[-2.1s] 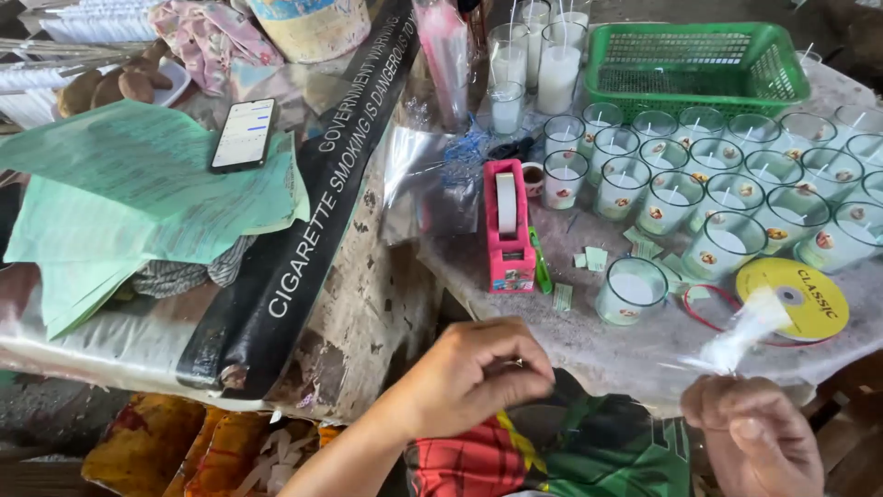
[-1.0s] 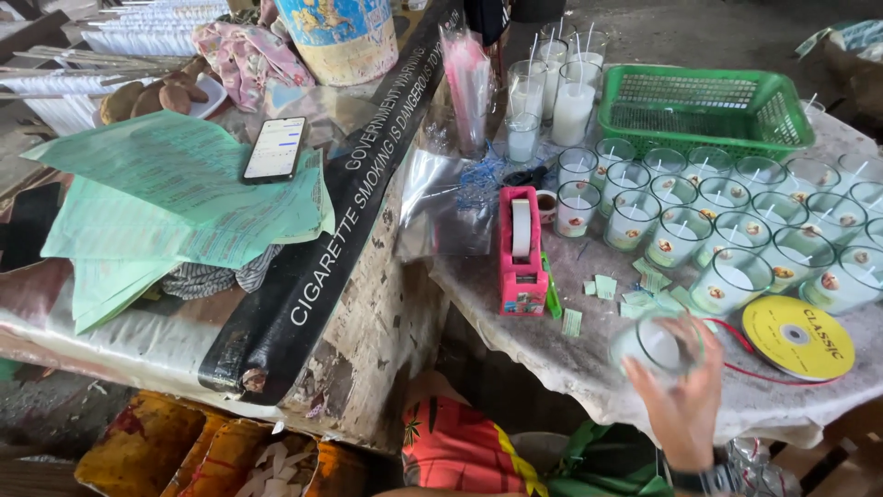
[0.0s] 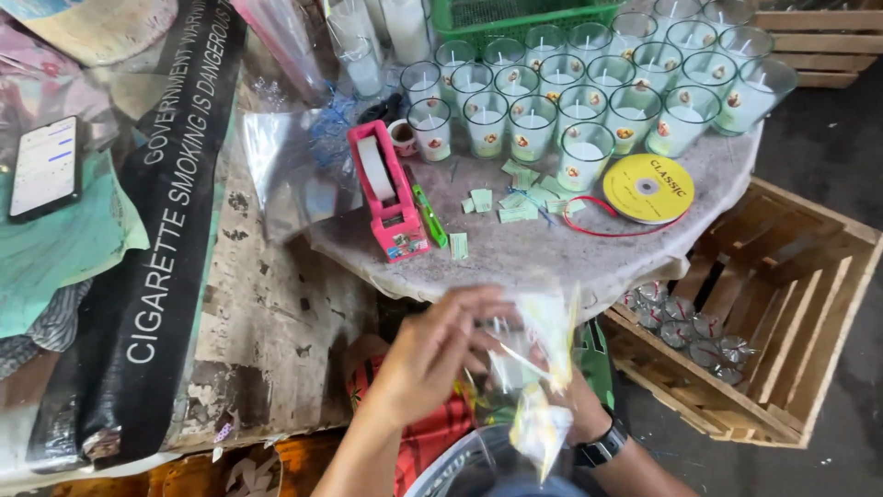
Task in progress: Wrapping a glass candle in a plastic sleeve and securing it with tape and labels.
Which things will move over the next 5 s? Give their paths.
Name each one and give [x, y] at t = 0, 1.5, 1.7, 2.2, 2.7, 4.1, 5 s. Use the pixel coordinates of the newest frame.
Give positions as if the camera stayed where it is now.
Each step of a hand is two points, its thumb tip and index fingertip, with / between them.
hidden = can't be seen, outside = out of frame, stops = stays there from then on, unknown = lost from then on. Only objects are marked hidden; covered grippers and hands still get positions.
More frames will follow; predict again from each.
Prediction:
white candle in a labelled glass: [516, 359] [509, 356] [505, 349] [496, 363] [511, 349] [512, 358] [522, 352]
clear plastic wrapping sheet: [531, 373] [415, 404] [447, 418] [449, 381] [497, 385] [451, 384] [436, 358]
left hand: [474, 338]/[506, 316] [382, 320]/[403, 292] [439, 339]/[454, 289] [483, 307]/[477, 260] [438, 286]/[460, 253] [418, 318]/[403, 317] [523, 400]/[527, 371]
right hand: [518, 333]/[472, 325] [574, 360]/[512, 319] [500, 375]/[496, 333] [539, 389]/[511, 330] [580, 341]/[511, 308] [569, 380]/[511, 312] [524, 389]/[521, 309]

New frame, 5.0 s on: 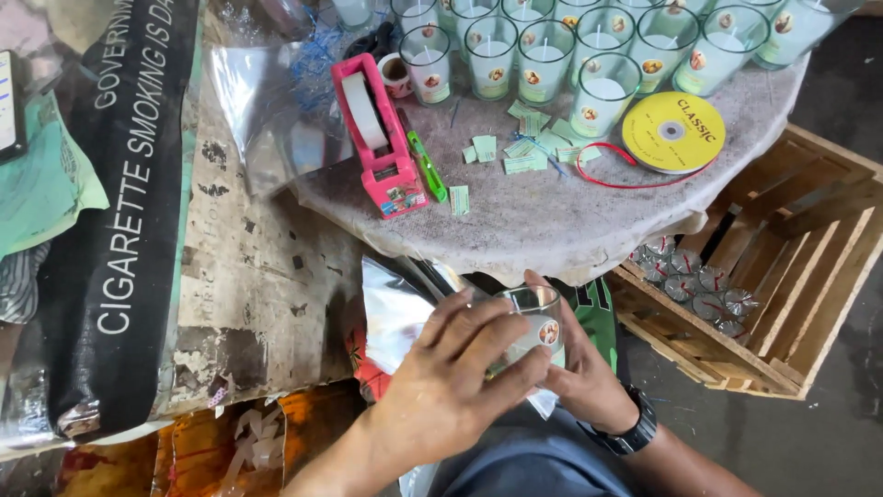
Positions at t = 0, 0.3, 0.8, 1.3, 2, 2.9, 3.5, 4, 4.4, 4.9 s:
white candle in a labelled glass: [533, 329] [538, 326] [566, 311] [537, 327] [531, 341] [539, 325] [538, 326] [533, 334] [535, 336] [541, 331]
clear plastic wrapping sheet: [435, 331] [475, 326] [528, 342] [501, 330] [508, 318] [518, 314] [517, 312] [499, 313] [502, 335] [508, 317]
left hand: [532, 378]/[538, 349] [523, 363]/[530, 359] [552, 378]/[544, 316] [542, 307]/[531, 248] [557, 320]/[549, 270] [551, 350]/[556, 301] [545, 349]/[555, 299] [368, 183]/[355, 177] [371, 150]/[378, 153] [388, 203]/[394, 209]
right hand: [531, 363]/[527, 274] [567, 328]/[529, 272] [595, 311]/[562, 252] [570, 343]/[531, 270] [556, 364]/[550, 295] [574, 355]/[542, 271] [555, 363]/[544, 269] [551, 368]/[539, 272] [550, 371]/[538, 275] [560, 365]/[543, 273]

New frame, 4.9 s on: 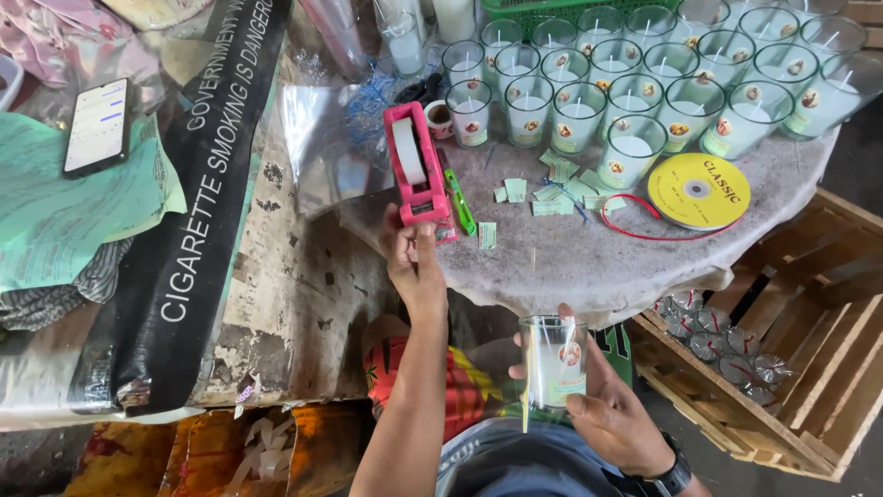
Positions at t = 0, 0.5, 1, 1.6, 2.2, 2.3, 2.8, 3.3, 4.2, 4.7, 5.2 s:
white candle in a labelled glass: [555, 362] [549, 363] [542, 376] [539, 385] [553, 369] [565, 361] [629, 327] [616, 342] [594, 355] [585, 353] [579, 366]
clear plastic wrapping sheet: [524, 345] [513, 354] [514, 369] [512, 370] [513, 375] [521, 375] [509, 357] [525, 320] [537, 311] [537, 310] [562, 324]
left hand: [424, 229]/[429, 236] [405, 268]/[403, 273] [557, 393]/[550, 391] [547, 392]/[551, 378] [459, 333]/[453, 277] [471, 344]/[478, 310] [402, 318]/[456, 325] [446, 282]/[452, 294] [471, 267]/[485, 286] [474, 263]/[481, 287] [498, 268]/[501, 282]
right hand: [569, 394]/[561, 308] [565, 393]/[556, 308] [550, 412]/[553, 325] [542, 422]/[546, 326] [572, 411]/[567, 326] [593, 406]/[577, 323] [646, 373]/[633, 287] [668, 371]/[613, 290] [656, 345]/[565, 316] [648, 337]/[568, 322] [635, 357]/[562, 324]

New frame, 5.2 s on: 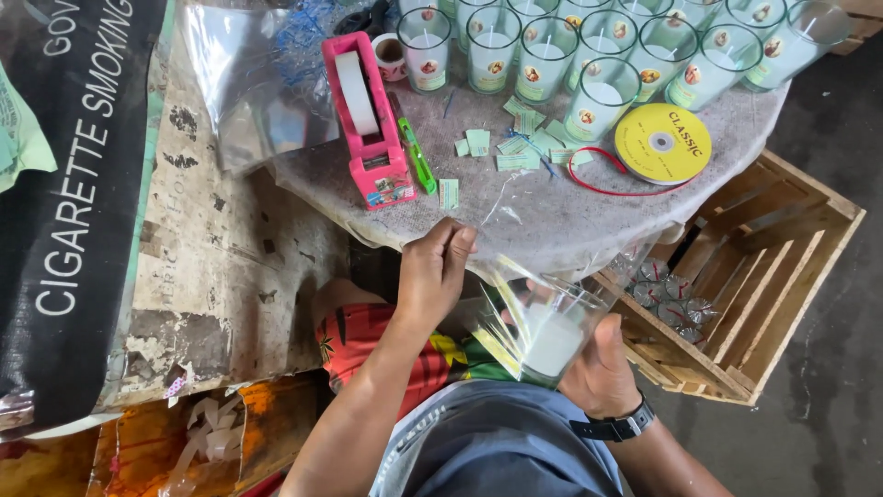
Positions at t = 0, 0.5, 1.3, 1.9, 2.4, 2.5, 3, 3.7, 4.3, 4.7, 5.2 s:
white candle in a labelled glass: [556, 333] [556, 331] [543, 326] [550, 322] [547, 304] [523, 277] [448, 183] [428, 198] [446, 192] [496, 255] [530, 280]
clear plastic wrapping sheet: [538, 290] [561, 290] [551, 287] [549, 275] [552, 263] [526, 239] [459, 149] [438, 160] [455, 159] [494, 210] [528, 230]
left hand: [470, 232]/[471, 247] [512, 250]/[500, 265] [525, 272]/[508, 296] [535, 327]/[509, 328] [418, 222]/[419, 226] [361, 158]/[348, 165] [367, 146]/[360, 148] [366, 176]/[368, 181] [348, 205]/[347, 199] [446, 262]/[436, 284] [511, 289]/[487, 288]
right hand: [616, 323]/[535, 289] [615, 314]/[534, 283] [558, 329]/[534, 299] [583, 314]/[541, 286] [547, 319]/[508, 287] [526, 283]/[488, 256] [454, 187]/[429, 166] [429, 197]/[417, 184] [442, 196]/[429, 174] [486, 271]/[480, 216] [519, 313]/[526, 220]

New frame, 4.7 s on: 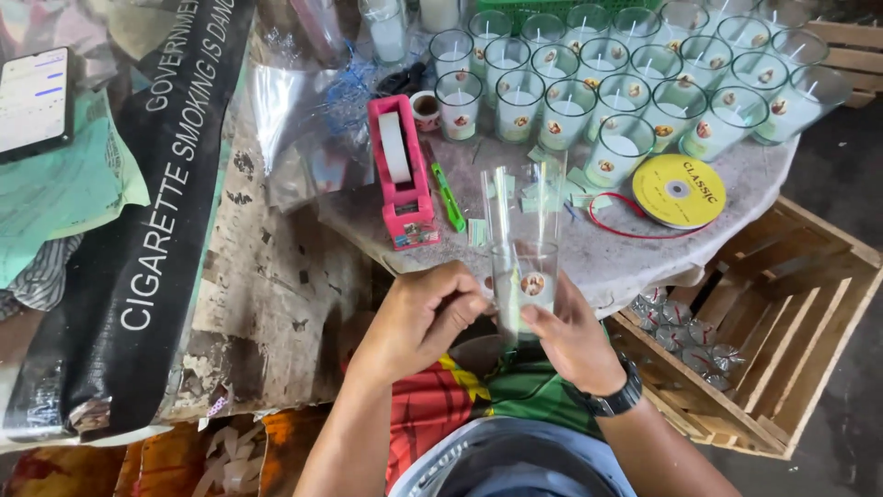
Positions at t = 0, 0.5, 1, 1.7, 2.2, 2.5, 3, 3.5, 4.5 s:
white candle in a labelled glass: [526, 290] [558, 313] [596, 321] [616, 319] [594, 284] [583, 236] [567, 226] stops
clear plastic wrapping sheet: [524, 248] [557, 267] [600, 275] [626, 274] [577, 279] [566, 240] stops
left hand: [484, 293]/[474, 313] [541, 320]/[518, 319] [540, 304]/[513, 294] [595, 339]/[615, 301] [553, 300]/[547, 257] [570, 292]/[534, 244] [560, 288]/[537, 247] [563, 266]/[535, 216] [442, 228]/[436, 218]
right hand: [517, 303]/[511, 254] [550, 342]/[554, 259] [614, 323]/[552, 297] [622, 323]/[600, 304] [596, 320]/[626, 248] [590, 257]/[599, 195] [584, 236]/[580, 230] [582, 231]/[577, 226] [585, 248]/[610, 213]

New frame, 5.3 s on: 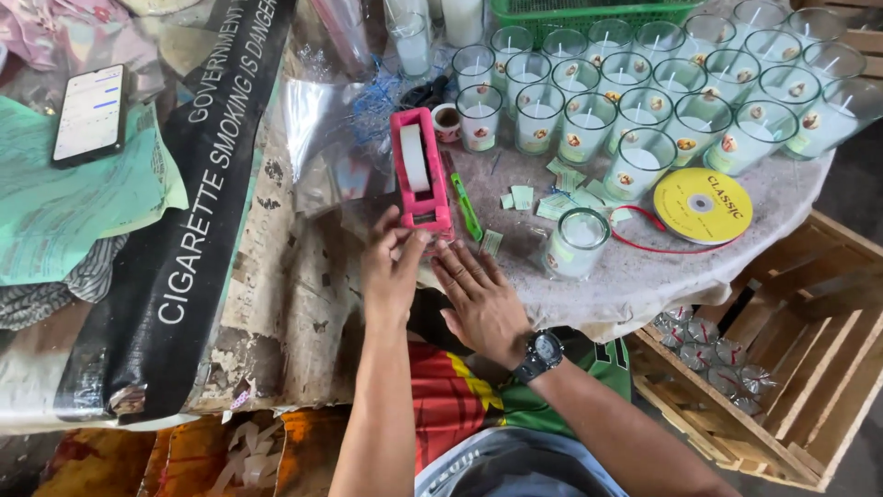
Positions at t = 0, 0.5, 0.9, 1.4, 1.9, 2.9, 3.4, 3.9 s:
left hand: [424, 234]/[422, 232] [400, 245]/[400, 247] [563, 248]/[566, 248] [578, 234]/[589, 238] [588, 227]/[582, 229] [431, 177]/[419, 173] [417, 196]/[421, 203] [424, 239]/[417, 244]
right hand: [443, 312]/[432, 263] [461, 316]/[451, 280] [588, 265]/[636, 206] [576, 262]/[618, 192] [580, 250]/[606, 191] [573, 261]/[623, 208] [432, 315]/[424, 263] [433, 311]/[425, 264]

